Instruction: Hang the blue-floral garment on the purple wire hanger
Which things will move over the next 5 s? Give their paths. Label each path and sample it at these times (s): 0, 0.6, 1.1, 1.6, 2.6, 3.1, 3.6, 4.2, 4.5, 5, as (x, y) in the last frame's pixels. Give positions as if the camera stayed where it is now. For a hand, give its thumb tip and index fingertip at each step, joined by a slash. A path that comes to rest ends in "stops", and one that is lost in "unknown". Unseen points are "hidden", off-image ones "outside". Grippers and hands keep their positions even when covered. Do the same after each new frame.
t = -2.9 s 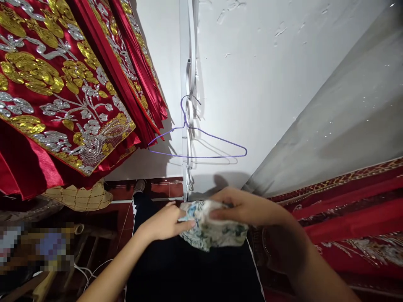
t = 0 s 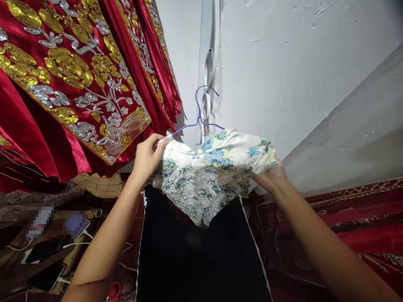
blue-floral garment: (208, 174) (204, 214) (161, 238) (197, 180) (189, 174) (203, 169) (202, 171) (204, 174) (213, 178) (199, 170)
purple wire hanger: (205, 138) (179, 184) (162, 201) (218, 141) (205, 138) (205, 138) (205, 138) (205, 138) (205, 138) (200, 142)
left hand: (167, 142)/(167, 142) (164, 143)/(163, 142) (212, 159)/(220, 165) (156, 181)/(171, 185) (167, 190)/(163, 188) (204, 205)/(206, 202) (209, 208)/(210, 212) (210, 199)/(211, 196) (213, 153)/(216, 151) (146, 154)/(150, 154)

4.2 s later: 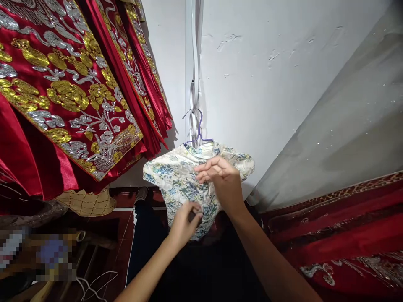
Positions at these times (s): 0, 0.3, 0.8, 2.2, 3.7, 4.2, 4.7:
blue-floral garment: (192, 186) (199, 190) (188, 183) (188, 230) (201, 192) (205, 195) (202, 188)
purple wire hanger: (199, 143) (199, 143) (189, 155) (197, 150) (207, 148) (196, 148) (198, 149)
left hand: (200, 212)/(201, 208) (198, 166)/(201, 164) (137, 169)/(141, 168) (185, 197)/(189, 195) (167, 159)/(173, 153) (176, 153)/(174, 151) (162, 153)/(163, 152)
right hand: (205, 165)/(206, 169) (208, 167)/(204, 172) (196, 199)/(190, 190) (191, 210)/(193, 214) (252, 171)/(255, 152) unknown

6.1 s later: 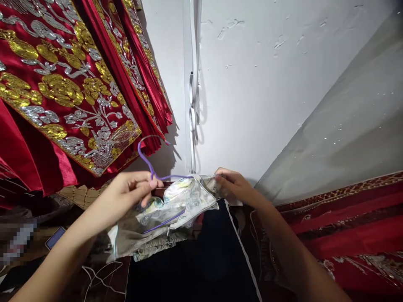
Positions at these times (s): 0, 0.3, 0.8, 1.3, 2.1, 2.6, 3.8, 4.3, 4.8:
blue-floral garment: (173, 214) (186, 178) (201, 184) (188, 173) (192, 187) (190, 180) (191, 197) (182, 215) (200, 230)
purple wire hanger: (164, 193) (176, 136) (189, 146) (189, 146) (189, 146) (189, 146) (210, 153) (189, 152) (189, 152)
left hand: (160, 183)/(162, 187) (154, 171)/(154, 160) (190, 197)/(192, 200) (200, 200)/(199, 193) (193, 163)/(182, 165) (191, 176)/(182, 174) (174, 144)/(171, 149) unknown
right hand: (217, 177)/(213, 182) (237, 139)/(235, 146) (256, 168)/(255, 166) (195, 205)/(194, 204) (206, 174)/(206, 161) (200, 151)/(199, 155) (215, 205)/(218, 203) (197, 197)/(187, 202) (185, 218)/(185, 222)

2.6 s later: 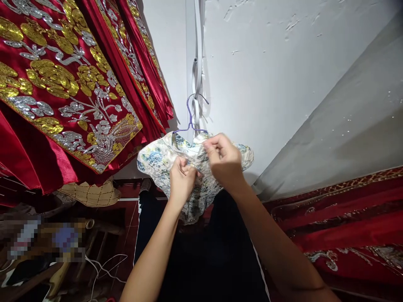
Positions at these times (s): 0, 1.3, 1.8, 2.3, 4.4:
blue-floral garment: (194, 174) (193, 192) (185, 210) (206, 226) (205, 177)
purple wire hanger: (191, 133) (214, 147) (191, 146) (191, 146) (196, 138)
left hand: (195, 170)/(185, 169) (175, 138)/(172, 144) unknown
right hand: (205, 144)/(204, 149) (217, 199)/(221, 197) (200, 192)/(189, 197) (190, 213)/(190, 218) unknown

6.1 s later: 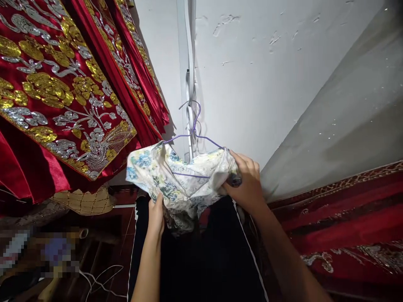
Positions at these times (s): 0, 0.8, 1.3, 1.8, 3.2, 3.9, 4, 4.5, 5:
blue-floral garment: (183, 183) (188, 180) (194, 172) (192, 177) (200, 179) (201, 217) (197, 230) (185, 199) (188, 196)
purple wire hanger: (193, 153) (193, 146) (193, 146) (193, 146) (189, 153) (184, 154) (184, 154) (184, 154) (213, 151)
left hand: (161, 189)/(159, 187) (172, 203)/(162, 199) (190, 200)/(188, 199) (191, 199)/(190, 203) (157, 190)/(159, 195) (202, 196)/(205, 194) (193, 194)/(199, 186) (160, 197)/(163, 204) (143, 170)/(151, 162)
right hand: (222, 177)/(230, 153) (195, 202)/(192, 213) (191, 182)/(188, 193) (190, 165)/(196, 181) (206, 198)/(204, 210) (204, 200)/(195, 209) (192, 220)/(192, 215) (194, 162)/(194, 167) (215, 175)/(227, 181)

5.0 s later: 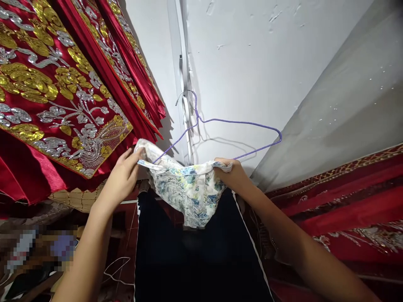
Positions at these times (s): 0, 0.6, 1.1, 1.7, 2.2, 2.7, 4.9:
blue-floral garment: (188, 189) (204, 183) (209, 176) (204, 169) (220, 160) (215, 158) hidden
purple wire hanger: (211, 141) (207, 137) (197, 135) (190, 133) (206, 122) (195, 117) hidden
left hand: (141, 165)/(149, 157) (166, 155)/(168, 157) (152, 147)/(154, 145) (158, 143)/(160, 144) (173, 140)/(173, 138) (170, 128)/(169, 130) (155, 178)/(160, 179)
right hand: (214, 166)/(227, 172) (244, 158)/(260, 127) unknown

